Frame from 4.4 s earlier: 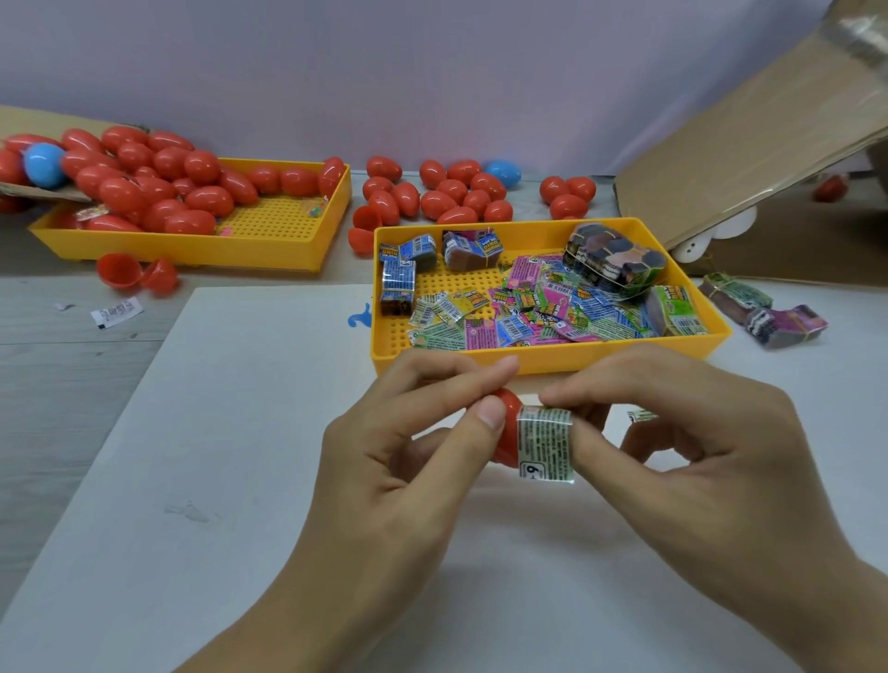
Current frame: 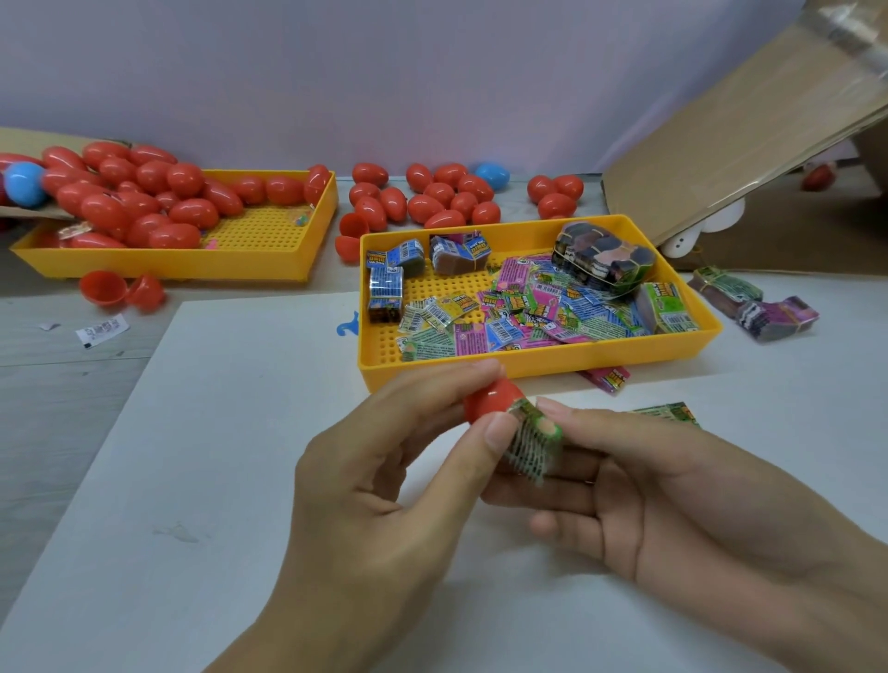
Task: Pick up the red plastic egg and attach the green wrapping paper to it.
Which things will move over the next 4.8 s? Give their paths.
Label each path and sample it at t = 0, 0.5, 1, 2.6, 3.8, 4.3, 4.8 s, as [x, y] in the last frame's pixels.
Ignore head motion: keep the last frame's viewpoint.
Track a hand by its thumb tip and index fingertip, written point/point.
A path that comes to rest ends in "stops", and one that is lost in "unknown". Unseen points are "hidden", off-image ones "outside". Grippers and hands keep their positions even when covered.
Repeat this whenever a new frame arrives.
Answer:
red plastic egg: [499, 408] [511, 409] [515, 398] hidden [479, 410] [514, 429] [465, 397]
green wrapping paper: [531, 440] [542, 438] [547, 425] hidden [529, 438] [555, 460] [515, 424]
left hand: [499, 426]/[501, 360] [525, 432]/[521, 351] [517, 446]/[513, 343] unknown
right hand: [541, 408]/[471, 423] [557, 419]/[480, 423] [562, 400]/[482, 402] unknown

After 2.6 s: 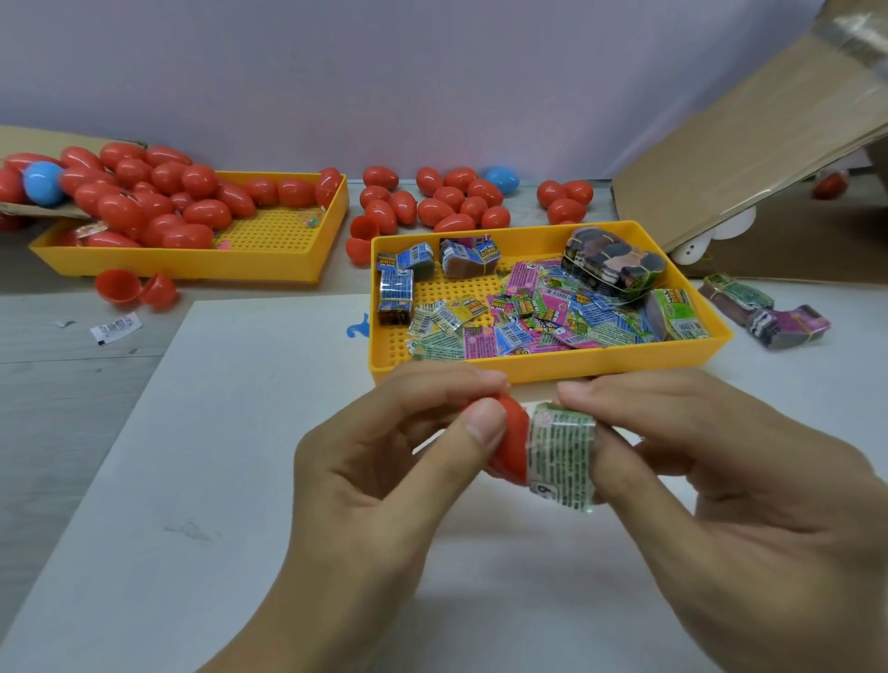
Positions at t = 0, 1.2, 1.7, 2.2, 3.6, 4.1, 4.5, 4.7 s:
red plastic egg: hidden [492, 413] [526, 433] [478, 400] [517, 412] stops
green wrapping paper: hidden [542, 442] [567, 464] [527, 428] [543, 441] [547, 437] stops

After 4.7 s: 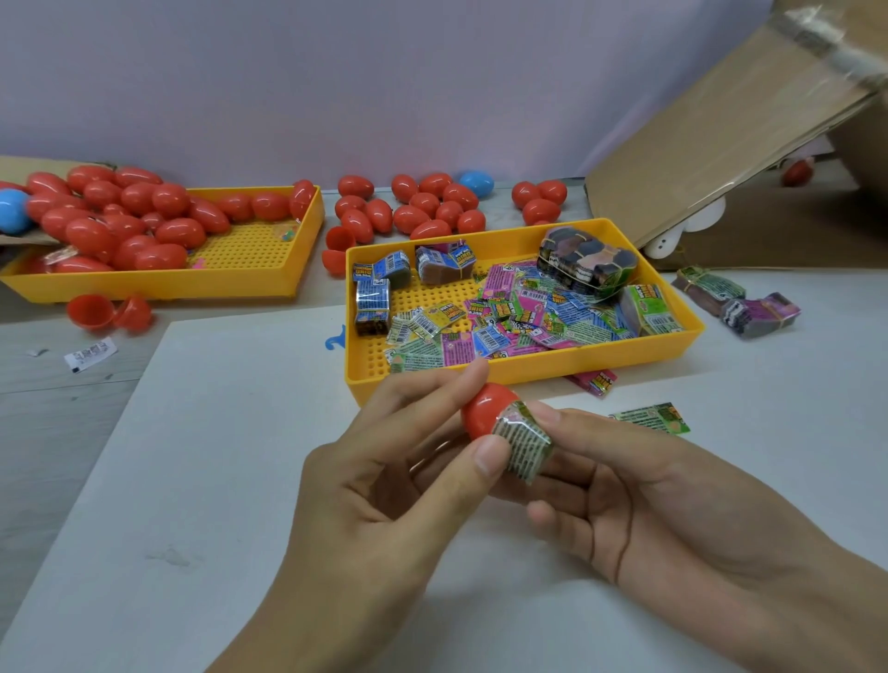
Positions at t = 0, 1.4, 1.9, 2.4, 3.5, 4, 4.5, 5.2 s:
red plastic egg: [494, 418] [513, 418] [501, 428] [501, 423] [485, 431] [463, 418] [505, 429] [485, 418]
green wrapping paper: [522, 441] [529, 441] [528, 444] [521, 446] [507, 436] [485, 415] [499, 429] [484, 415]
left hand: [491, 456]/[492, 351] [513, 450]/[508, 377] unknown
right hand: [520, 428]/[475, 426] [545, 409]/[472, 391] [553, 421]/[492, 417] [546, 428]/[481, 405] [522, 439]/[469, 405] [493, 473]/[486, 452] [506, 483]/[510, 417] [500, 452]/[501, 393]

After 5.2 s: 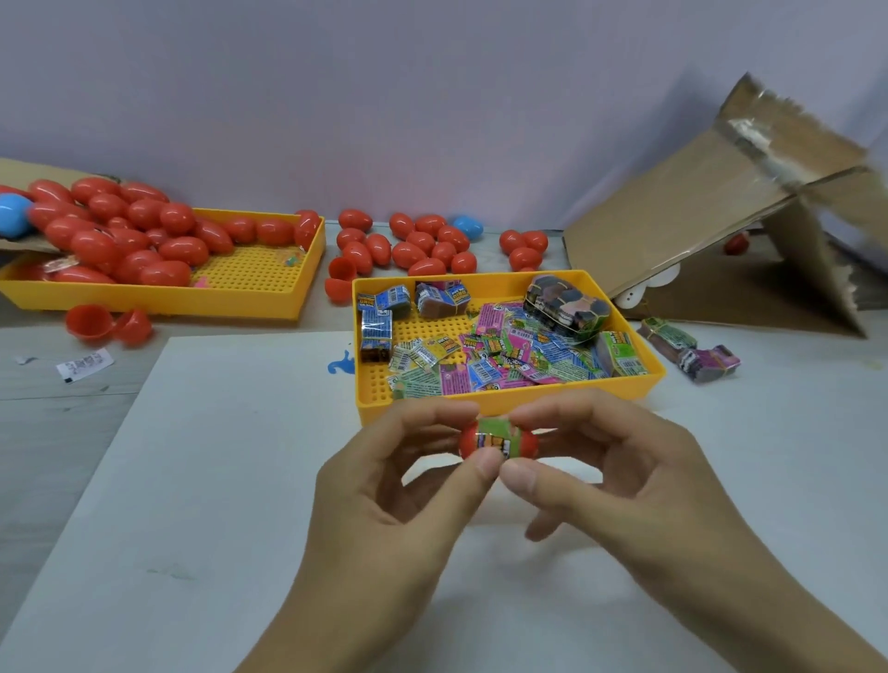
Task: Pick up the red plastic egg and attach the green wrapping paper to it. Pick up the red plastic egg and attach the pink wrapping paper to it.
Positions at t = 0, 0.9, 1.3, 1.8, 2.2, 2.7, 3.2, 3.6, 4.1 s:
red plastic egg: [275, 232] [275, 232] [275, 232] [288, 229] [316, 180] [515, 418] [486, 417] [488, 415] [488, 403]
left hand: [500, 463]/[491, 413] [452, 448]/[448, 404] [228, 281]/[230, 267] [283, 242]/[289, 220] [311, 193]/[312, 164] [498, 456]/[522, 389] [440, 363]/[491, 409] [484, 433]/[474, 390] [471, 386]/[487, 425]
right hand: [510, 471]/[511, 420] [588, 322]/[586, 365] [484, 416]/[479, 467] [485, 409]/[478, 459] [488, 399]/[484, 452] [541, 361]/[514, 454] [515, 410]/[496, 464] [510, 430]/[486, 389] [501, 434]/[504, 394]

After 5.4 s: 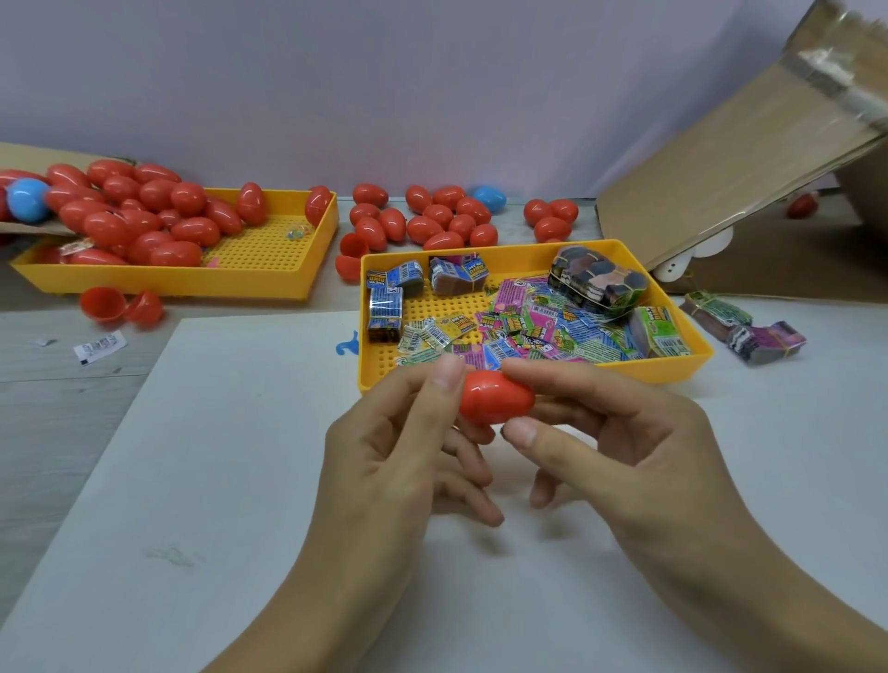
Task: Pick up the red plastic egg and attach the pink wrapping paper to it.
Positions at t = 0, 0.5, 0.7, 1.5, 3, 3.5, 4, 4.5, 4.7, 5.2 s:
red plastic egg: [494, 397] [475, 388] [468, 390] [470, 405] [479, 471] [478, 472] [474, 467] [460, 466] [459, 468] [457, 436]
pink wrapping paper: hidden hidden hidden [604, 324] [513, 443] [506, 446] [532, 440] [532, 437] [526, 444] [530, 436]
left hand: [462, 376]/[499, 396] [495, 428]/[484, 351] [486, 432]/[490, 375] [491, 431]/[479, 385] [499, 414]/[528, 447] [505, 397]/[535, 442] [488, 393]/[524, 443] [518, 427]/[521, 463] [512, 415]/[524, 464] [442, 432]/[461, 377]
right hand: [514, 434]/[500, 355] [552, 373]/[571, 340] [547, 391]/[561, 373] [603, 332]/[604, 298] [545, 434]/[506, 373] [540, 441]/[515, 432] [545, 423]/[527, 410] [542, 424]/[522, 405] [537, 428]/[516, 397] [542, 419]/[520, 397]

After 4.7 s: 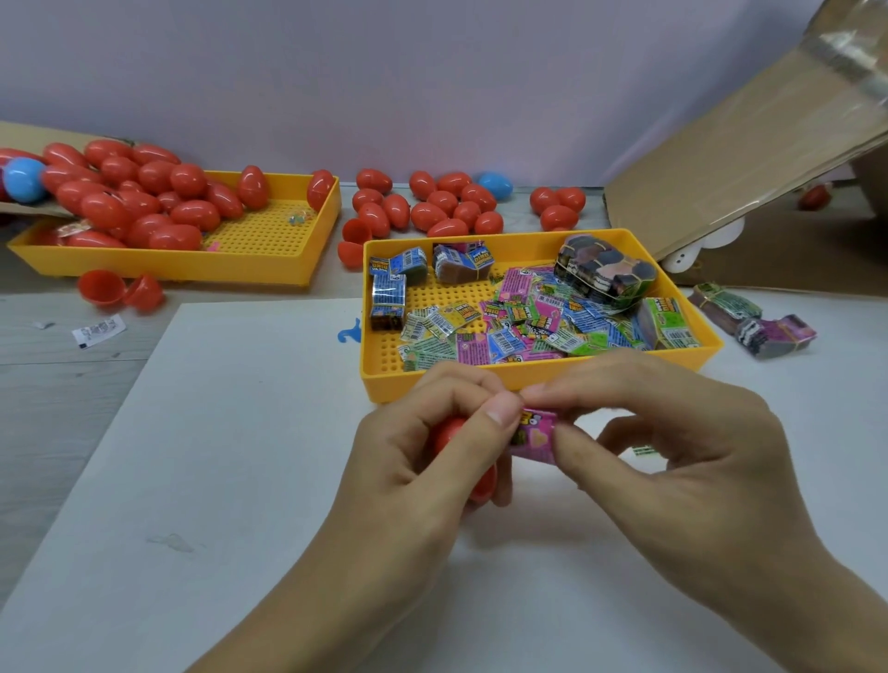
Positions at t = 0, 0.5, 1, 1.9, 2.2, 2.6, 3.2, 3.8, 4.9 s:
red plastic egg: [463, 458] [462, 426] [487, 399] [498, 410] [497, 396] [495, 397] [498, 406] [495, 415] [491, 414]
pink wrapping paper: [533, 434] [537, 426] [547, 416] [547, 419] [554, 420] [561, 426] [555, 433] [556, 438] [543, 439]
left hand: [518, 405]/[530, 455] [446, 421]/[466, 366] [513, 413]/[504, 361] [529, 435]/[523, 371] [519, 430]/[514, 335] [513, 430]/[513, 341] [517, 437]/[526, 354] [524, 437]/[527, 352] [513, 437]/[520, 348]
right hand: [544, 418]/[524, 386] [549, 410]/[528, 387] [533, 403]/[533, 379] [541, 405]/[529, 382] [544, 413]/[543, 398] [557, 408]/[546, 384] [554, 411]/[538, 412] [540, 423]/[533, 416] [556, 415]/[532, 386]

